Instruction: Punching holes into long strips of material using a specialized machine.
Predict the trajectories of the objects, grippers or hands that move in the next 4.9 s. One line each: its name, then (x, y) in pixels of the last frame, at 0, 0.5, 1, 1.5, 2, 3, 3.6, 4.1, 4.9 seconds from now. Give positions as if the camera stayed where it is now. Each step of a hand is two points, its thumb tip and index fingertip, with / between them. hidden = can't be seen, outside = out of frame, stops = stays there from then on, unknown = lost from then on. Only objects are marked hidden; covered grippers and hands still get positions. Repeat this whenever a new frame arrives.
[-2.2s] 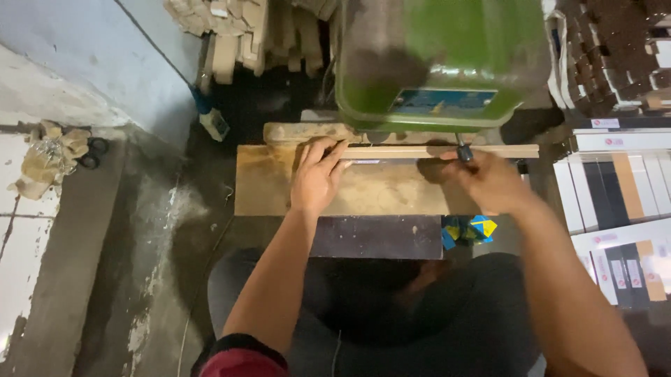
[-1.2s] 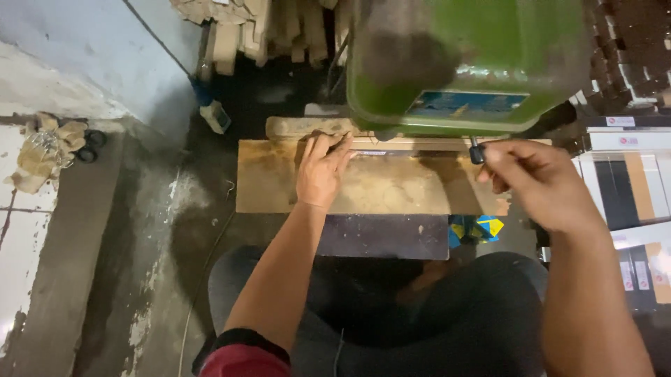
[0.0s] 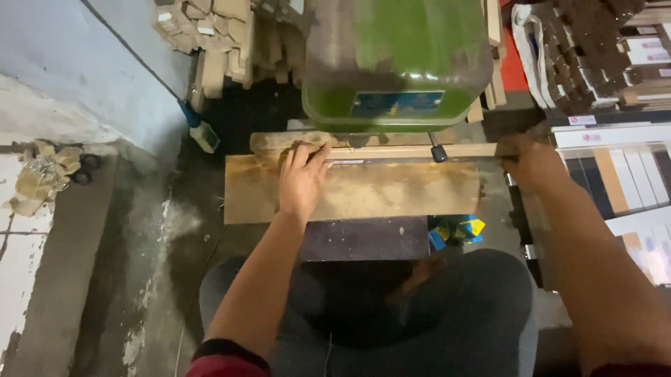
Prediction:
light wood-grain strip: (413, 152) (323, 172) (290, 164) (290, 164) (289, 164) (288, 160) (290, 159) (288, 159) (280, 174)
left hand: (324, 163)/(330, 145) (224, 184)/(218, 167) (344, 183)/(341, 155) (350, 172)/(342, 153) (350, 171)/(343, 153) (346, 167)/(346, 149) (350, 167)/(346, 149) (349, 165)/(345, 149) (292, 176)/(289, 168)
right hand: (504, 163)/(504, 145) (406, 187)/(411, 165) (374, 175)/(392, 153) (392, 169)/(403, 149) (423, 149)/(424, 148) (445, 154)/(436, 165) (426, 134)/(429, 152) (429, 141)/(422, 131) (459, 273)/(443, 260)

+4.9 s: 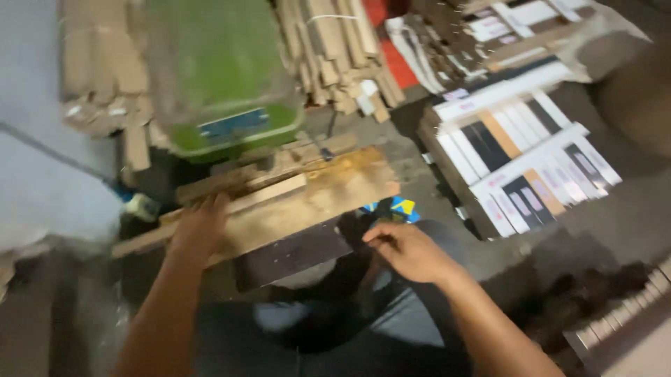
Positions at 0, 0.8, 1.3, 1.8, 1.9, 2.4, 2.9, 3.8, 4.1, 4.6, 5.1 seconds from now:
light wood-grain strip: (215, 214) (455, 212) outside outside outside outside outside hidden hidden hidden hidden
white strip with pink label: (501, 92) (501, 92) (501, 92) (501, 92) (501, 92) (501, 92) (501, 92) (504, 96) (506, 96) (512, 114) (433, 166)
left hand: (227, 212)/(222, 206) (521, 295)/(532, 289) (667, 350)/(652, 315) outside/(650, 301) (670, 325)/(646, 302) (647, 356)/(624, 336) (538, 272)/(533, 274) (448, 177)/(457, 177) (453, 186)/(457, 184) (445, 184)/(437, 179) (333, 247)/(336, 238)
right hand: (380, 245)/(365, 239) (499, 311)/(516, 308) (643, 320)/(649, 338) (651, 309)/outside (647, 308)/outside (649, 307)/outside (559, 186)/(561, 186) (452, 115)/(445, 131) (455, 120)/(448, 130) (467, 160)/(460, 167) (397, 225)/(398, 217)

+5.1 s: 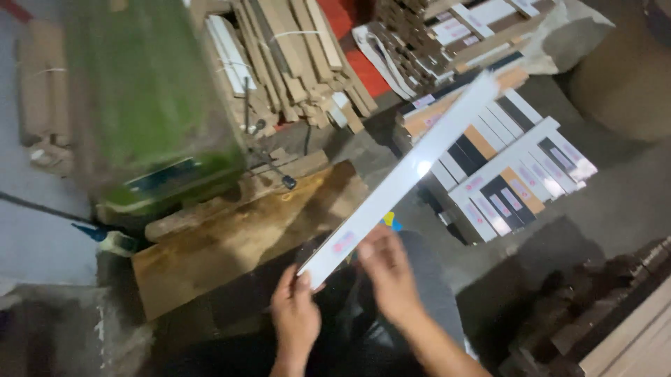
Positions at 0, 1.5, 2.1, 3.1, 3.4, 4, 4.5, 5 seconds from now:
white strip with pink label: (398, 180) (241, 210) stops
black-knobbed machine lever: (288, 182) (288, 182) (288, 182) (284, 183) (284, 179) (287, 166) (267, 158) (260, 169)
left hand: (305, 274)/(309, 264) (158, 256)/(159, 256) (159, 258)/(166, 260) (245, 227)/(236, 214) (240, 223)/(240, 217) (237, 225)/(238, 215) (228, 222)/(231, 214) (234, 223)/(231, 213)
right hand: (362, 249)/(363, 240) (333, 172)/(338, 174) (330, 173)/(337, 180) (302, 169)/(301, 180) (286, 180)/(293, 183) (256, 120)/(252, 109) (281, 162)/(277, 148) (281, 179)/(272, 165)

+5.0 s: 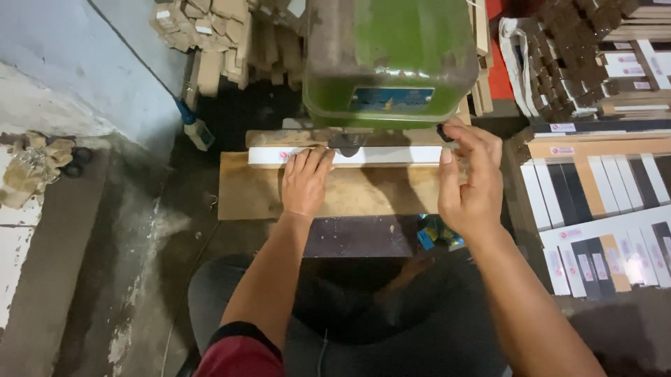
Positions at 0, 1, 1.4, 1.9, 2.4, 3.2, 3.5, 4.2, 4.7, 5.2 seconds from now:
white strip with pink label: (346, 156) (348, 158) (348, 156) (348, 155) (379, 157) (389, 154) stops
black-knobbed machine lever: (446, 132) (423, 153) (438, 133) (428, 152) (428, 152) (428, 152) (428, 152) (418, 147) (411, 150) (445, 130)
left hand: (331, 165)/(331, 154) (317, 170)/(332, 155) (325, 169)/(333, 156) (258, 158)/(240, 156) (281, 164)/(280, 166) (292, 159)/(289, 156) (329, 174)/(331, 153) (333, 179)/(334, 155) stops
right hand: (449, 151)/(446, 132) (478, 38)/(472, 36) (436, 126)/(431, 118) (437, 158)/(440, 163) (475, 161)/(472, 165) (483, 157)/(489, 157) (453, 143)/(444, 149) (408, 80)/(400, 82) (473, 79)/(463, 49) (453, 148)/(445, 130)

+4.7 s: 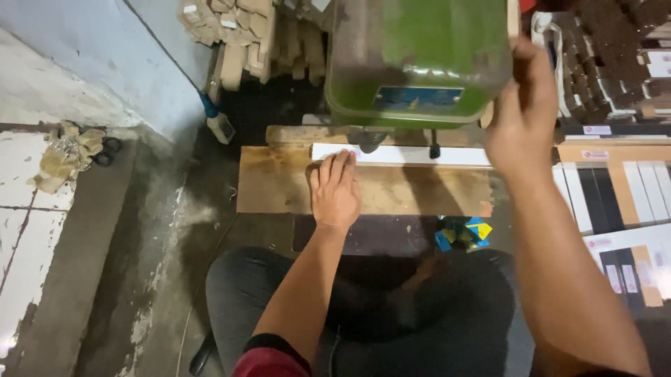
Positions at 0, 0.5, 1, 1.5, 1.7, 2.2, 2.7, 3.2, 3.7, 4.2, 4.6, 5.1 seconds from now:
white strip with pink label: (413, 155) (414, 155) (414, 155) (414, 155) (413, 155) (411, 154) (412, 155) (451, 159) (450, 156) (451, 155) (444, 154) (442, 153)
black-knobbed machine lever: (434, 150) (471, 130) (471, 129) (436, 149) (456, 151) (445, 153) (445, 153) (445, 153) (445, 153) (445, 154) (442, 153) (448, 152)
left hand: (351, 181)/(353, 154) (352, 179)/(356, 153) (352, 180)/(358, 154) (352, 175)/(358, 157) (352, 177)/(358, 158) (351, 178)/(357, 155) (312, 155)/(320, 168) (350, 157)/(354, 157) stops
right hand: (505, 78)/(496, 46) (479, 149)/(472, 131) (479, 145)/(473, 129) (509, 63)/(504, 56) (484, 34)/(484, 17) (479, 150)/(467, 147) (507, 161)/(507, 164) (549, 166)/(538, 178) (544, 164)/(537, 168) (456, 157)/(449, 159) (450, 136)/(433, 161) (439, 115)/(433, 129)

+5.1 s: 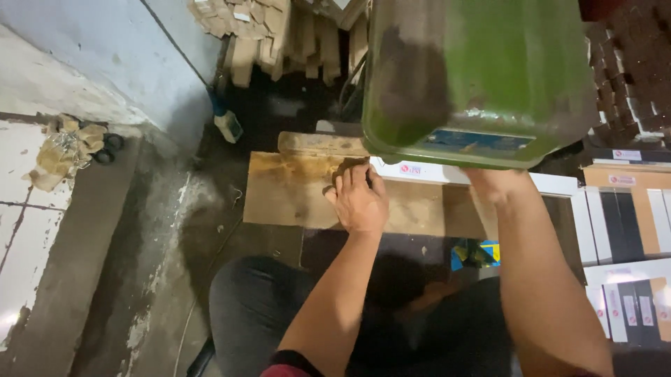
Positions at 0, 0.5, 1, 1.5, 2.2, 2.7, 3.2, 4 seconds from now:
white strip with pink label: (469, 176) (472, 175) (473, 178) (475, 177) (474, 176) (474, 176) (473, 178) (364, 178)
black-knobbed machine lever: (478, 179) (489, 181) (521, 166) (520, 170) (495, 187) (480, 179) stops
left hand: (369, 170)/(369, 172) (370, 172)/(371, 170) (369, 172)/(369, 169) (370, 168)/(368, 174) (371, 167)/(368, 175) (370, 168)/(368, 174) (371, 168)/(368, 172) (253, 175)/(249, 174)
right hand: (471, 138)/(462, 152) (567, 32)/(551, 43) (513, 188)/(512, 165) (509, 182)/(513, 164) (531, 51)/(551, 27) (519, 165)/(494, 174) (581, 194)/(575, 197) (473, 194)/(472, 193)

